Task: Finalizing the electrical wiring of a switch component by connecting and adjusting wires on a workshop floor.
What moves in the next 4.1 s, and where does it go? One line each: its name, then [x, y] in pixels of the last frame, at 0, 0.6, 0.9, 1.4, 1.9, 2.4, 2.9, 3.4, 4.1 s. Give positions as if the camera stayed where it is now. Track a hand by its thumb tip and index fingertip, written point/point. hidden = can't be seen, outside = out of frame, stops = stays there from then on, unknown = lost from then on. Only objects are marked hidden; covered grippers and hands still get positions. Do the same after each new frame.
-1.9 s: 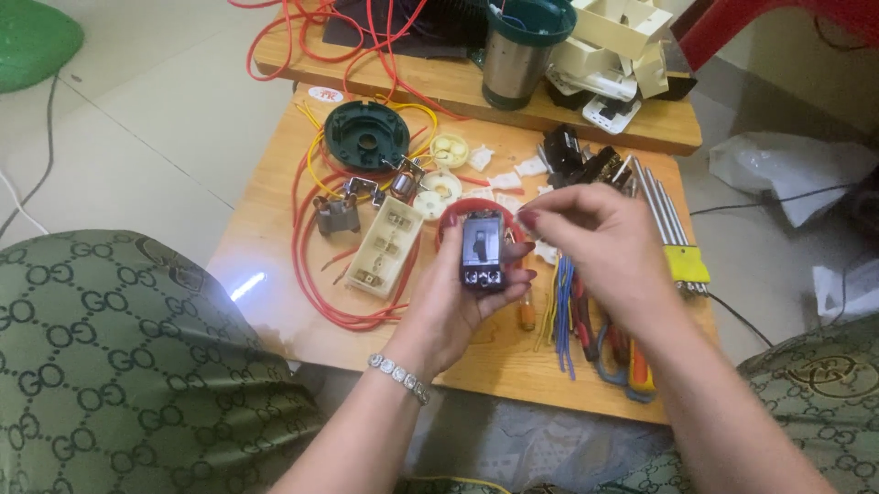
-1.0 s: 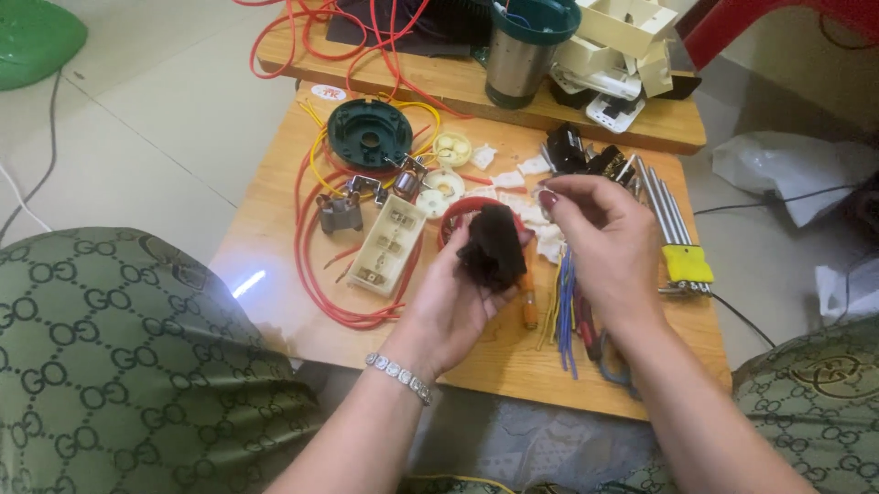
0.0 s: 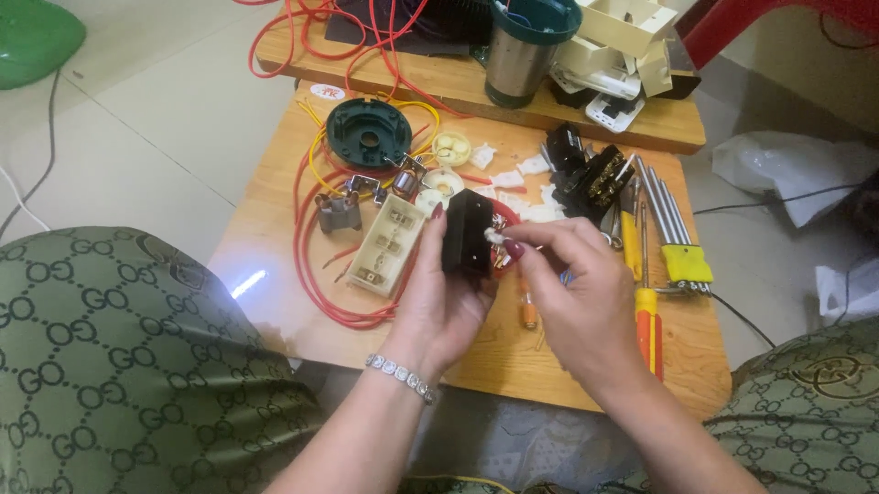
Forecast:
black switch block: [467, 235] [480, 251] [481, 250] [473, 246] [500, 248] [496, 245] [506, 253] [479, 245] [484, 253]
small white tissue wad: [496, 237] [482, 243] [491, 235] [464, 247] [541, 186] [515, 209] [526, 211] [508, 227] [509, 215]
left hand: [431, 206]/[470, 226] [453, 212]/[483, 232] [457, 211]/[485, 217] [452, 215]/[486, 223] [516, 239]/[494, 208] [529, 268]/[498, 217] [531, 287]/[512, 231] [448, 217]/[491, 240] [460, 220]/[504, 254]
right hand: [518, 253]/[503, 237] [497, 245]/[494, 234] [501, 243]/[495, 233] [479, 255]/[474, 243] [543, 189]/[547, 183] [521, 216]/[522, 209] [533, 219]/[527, 210] [514, 234]/[515, 224] [517, 220]/[515, 214]

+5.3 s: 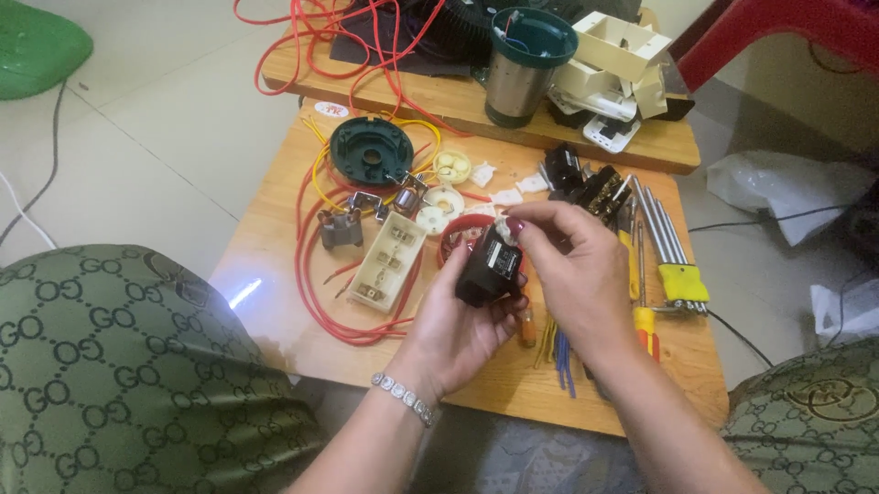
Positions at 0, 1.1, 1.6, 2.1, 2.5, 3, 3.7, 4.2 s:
black switch block: [489, 266] [490, 265] [472, 248] [478, 245] [489, 255] [487, 251] [472, 233] [470, 232]
small white tissue wad: [504, 229] [513, 213] [517, 220] [511, 228] [502, 226] [527, 223] [501, 250] [512, 243]
left hand: [456, 238]/[514, 265] [461, 236]/[513, 260] [429, 223]/[480, 232] [437, 226]/[475, 240] [458, 234]/[482, 243] [460, 231]/[471, 243] [449, 231]/[461, 214] [456, 235]/[457, 209]
right hand: [518, 228]/[508, 217] [517, 216]/[513, 210] [519, 227]/[516, 217] [519, 235]/[516, 225] [508, 232]/[510, 224] [539, 215]/[531, 213] [510, 258]/[510, 244] [521, 246]/[530, 226]

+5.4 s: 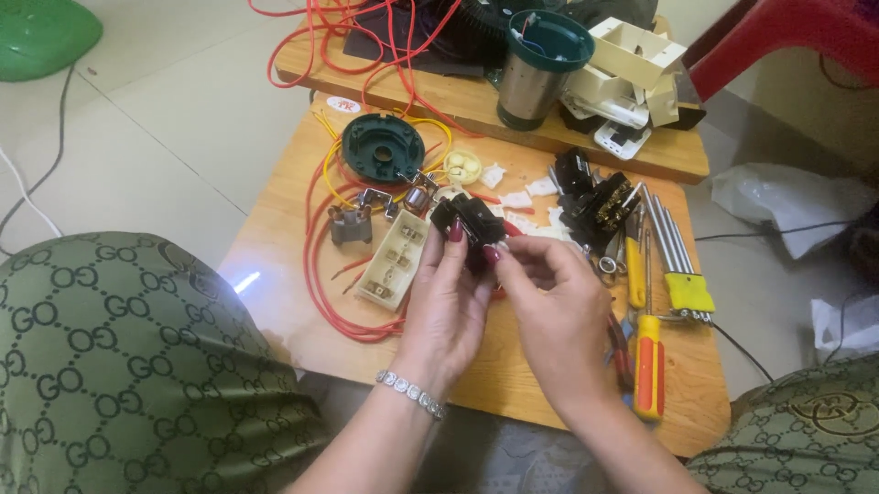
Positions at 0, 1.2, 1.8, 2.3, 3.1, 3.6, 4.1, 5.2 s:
black switch block: [470, 229] [472, 234] [469, 232] [473, 231] [475, 231] [472, 231] [477, 234] [497, 265]
small white tissue wad: [499, 248] [500, 245] [496, 240] [506, 236] [513, 240] [505, 244] [530, 229] [517, 250]
left hand: [459, 228]/[447, 199] [452, 226]/[456, 211] [453, 224]/[447, 209] [456, 223]/[452, 208] [460, 223]/[453, 207] [457, 225]/[448, 207] [448, 221]/[460, 213] [473, 202]/[507, 242]
right hand: [497, 262]/[504, 247] [515, 249]/[518, 230] [510, 250]/[501, 235] [516, 248]/[516, 229] [520, 244]/[516, 229] [514, 256]/[511, 239] [541, 229]/[536, 219] [525, 259]/[524, 248]

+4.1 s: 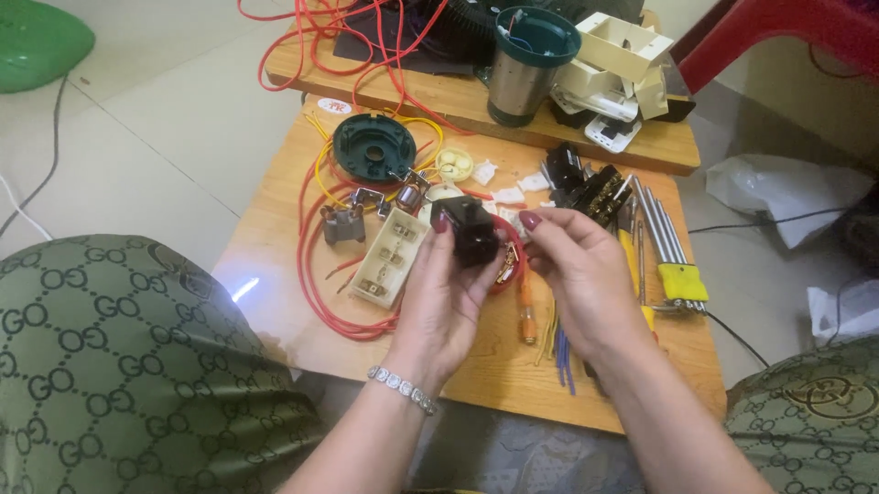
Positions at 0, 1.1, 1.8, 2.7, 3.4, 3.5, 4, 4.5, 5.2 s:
black switch block: [468, 231] [489, 261] [511, 249] [511, 256] [484, 252] [481, 248] [472, 255] [469, 241] [478, 241]
small white tissue wad: [521, 224] [508, 245] [533, 239] [528, 226] [490, 224] [483, 229] [472, 244] [504, 229] [495, 234]
left hand: [438, 218]/[452, 211] [463, 199]/[499, 237] [499, 223]/[529, 218] [488, 228]/[509, 213] [469, 222]/[488, 208] [463, 219]/[479, 209] [454, 190]/[488, 228] [426, 187]/[475, 217] [457, 205]/[481, 224]
right hand: [531, 223]/[526, 213] [516, 254]/[515, 242] [544, 252]/[536, 241] [534, 231]/[533, 224] [498, 225]/[497, 223] [495, 230]/[493, 223] [497, 239]/[475, 237] [520, 229]/[516, 221] [509, 239]/[506, 236]

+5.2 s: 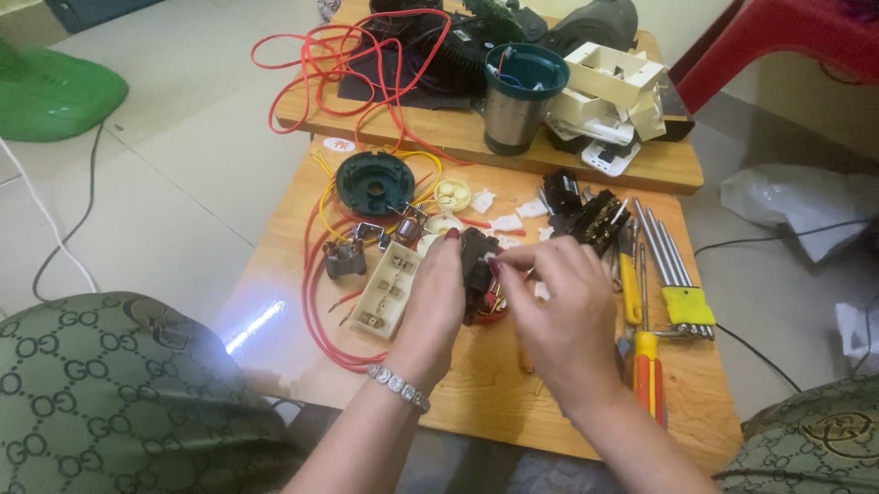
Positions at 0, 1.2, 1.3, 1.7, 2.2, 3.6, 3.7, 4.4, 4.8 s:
black switch block: [477, 266] [469, 254] [468, 253] [467, 254] [473, 254] [483, 258] [489, 264] [505, 251] [497, 255]
small white tissue wad: [490, 261] [486, 256] [482, 256] [487, 259] [491, 259] [500, 255] [508, 253] [524, 239] [510, 247]
left hand: [453, 231]/[479, 248] [433, 234]/[442, 217] [433, 238]/[441, 217] [430, 223]/[445, 227] [433, 223]/[449, 228] [452, 228]/[468, 229] [458, 228]/[471, 225] [482, 217]/[507, 205] [472, 219]/[501, 211]
right hand: [505, 266]/[500, 263] [504, 275]/[497, 260] [500, 277]/[494, 260] [504, 268]/[495, 262] [510, 269]/[493, 257] [515, 267]/[507, 256] [527, 261]/[516, 250] [534, 248]/[525, 242] [523, 259]/[516, 251]

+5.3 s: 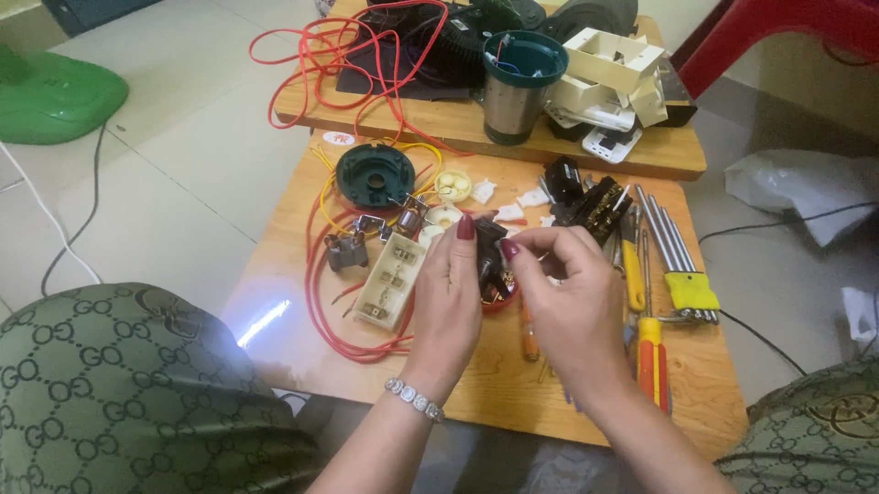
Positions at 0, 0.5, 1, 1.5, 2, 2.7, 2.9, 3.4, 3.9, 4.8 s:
black switch block: [489, 252] [496, 264] [517, 273] [528, 292] [508, 283] [504, 297] [501, 292] [495, 283] [482, 278] [486, 277]
small white tissue wad: [503, 248] [508, 255] [555, 258] [564, 255] [537, 281] [526, 282] [524, 278] [535, 275] [497, 267] [519, 249]
left hand: [468, 221]/[492, 213] [475, 229]/[504, 229] [496, 236]/[529, 235] [554, 298]/[540, 267] [531, 301]/[517, 268] [526, 317]/[514, 279] [520, 316]/[509, 273] [505, 308]/[506, 259] [504, 297]/[497, 245] [503, 298]/[489, 252]
right hand: [516, 255]/[510, 251] [515, 262]/[512, 256] [566, 264]/[562, 257] [575, 263]/[565, 254] [549, 291]/[540, 287] [539, 293]/[534, 279] [544, 286]/[534, 275] [553, 282]/[540, 268] [505, 283]/[501, 263] [528, 250]/[527, 244]

